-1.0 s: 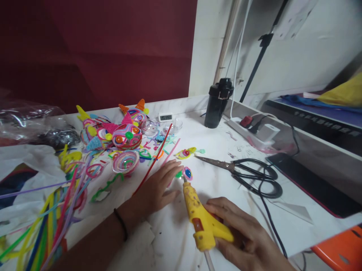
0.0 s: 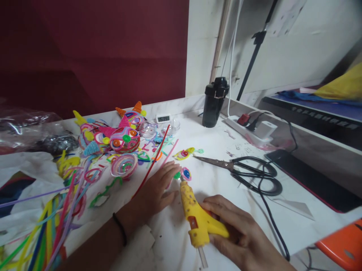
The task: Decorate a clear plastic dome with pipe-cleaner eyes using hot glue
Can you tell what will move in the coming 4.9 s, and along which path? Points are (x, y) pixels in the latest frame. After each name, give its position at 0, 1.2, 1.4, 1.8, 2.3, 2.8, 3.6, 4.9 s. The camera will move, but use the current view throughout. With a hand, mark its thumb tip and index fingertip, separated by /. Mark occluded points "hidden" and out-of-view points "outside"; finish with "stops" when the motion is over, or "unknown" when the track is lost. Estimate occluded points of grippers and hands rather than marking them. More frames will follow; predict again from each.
yellow hot glue gun: (199, 218) (209, 225) (206, 223) (200, 219) (198, 215) (200, 218) stops
right hand: (210, 233)/(196, 209) (218, 240)/(209, 211) (217, 242)/(208, 213) (210, 235)/(203, 209) (206, 230)/(198, 207) (206, 235)/(200, 214) (208, 237)/(202, 223) (209, 237)/(203, 216)

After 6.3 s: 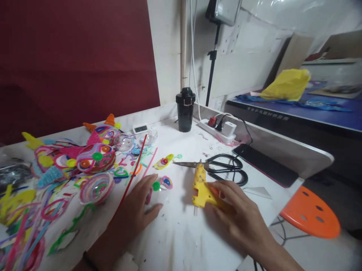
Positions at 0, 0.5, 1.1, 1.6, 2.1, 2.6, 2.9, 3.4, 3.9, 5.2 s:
yellow hot glue gun: (203, 193) (197, 183) stops
left hand: (155, 201)/(157, 177) (157, 203)/(157, 178) (156, 203)/(158, 178) (156, 203)/(159, 178) (156, 203)/(159, 178) (155, 203)/(162, 184) (156, 203)/(163, 188) stops
right hand: (214, 200)/(209, 185) (207, 191)/(200, 185) (177, 204)/(165, 189) (176, 204)/(165, 189) (179, 204)/(166, 190) (177, 203)/(166, 189) (174, 202)/(165, 191) (173, 202)/(165, 189) (173, 203)/(165, 188) unknown

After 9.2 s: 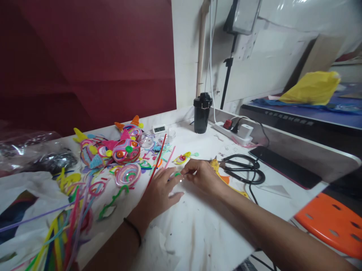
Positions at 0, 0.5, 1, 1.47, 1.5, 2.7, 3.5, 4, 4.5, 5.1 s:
left hand: (180, 191)/(183, 177) (179, 191)/(179, 171) (172, 178)/(176, 167) (172, 178)/(175, 167) stops
right hand: (188, 176)/(181, 175) (187, 176)/(181, 176) (188, 176)/(181, 178) (187, 177)/(181, 177) (187, 177)/(181, 177) (178, 175)/(181, 174) (178, 174)/(181, 172) (188, 177)/(183, 175) stops

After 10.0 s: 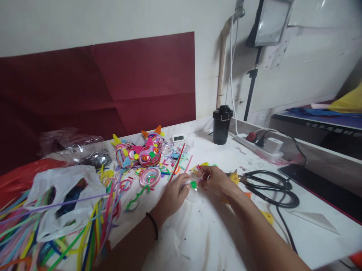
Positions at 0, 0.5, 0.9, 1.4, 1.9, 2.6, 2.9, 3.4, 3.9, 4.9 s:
left hand: (188, 185)/(191, 178) (188, 185)/(192, 178) (188, 185)/(192, 178) (188, 186)/(192, 178) (189, 185)/(192, 177) (189, 185)/(193, 177) (189, 185)/(192, 176) (189, 185)/(192, 177) (189, 185)/(192, 178) (188, 186)/(190, 186)
right hand: (202, 187)/(198, 179) (202, 186)/(198, 179) (201, 187)/(198, 178) (201, 186)/(198, 177) (200, 186)/(197, 176) (202, 185)/(190, 174) (202, 187)/(189, 174) (205, 175)/(199, 170) (199, 186)/(190, 182) (197, 187)/(191, 186)

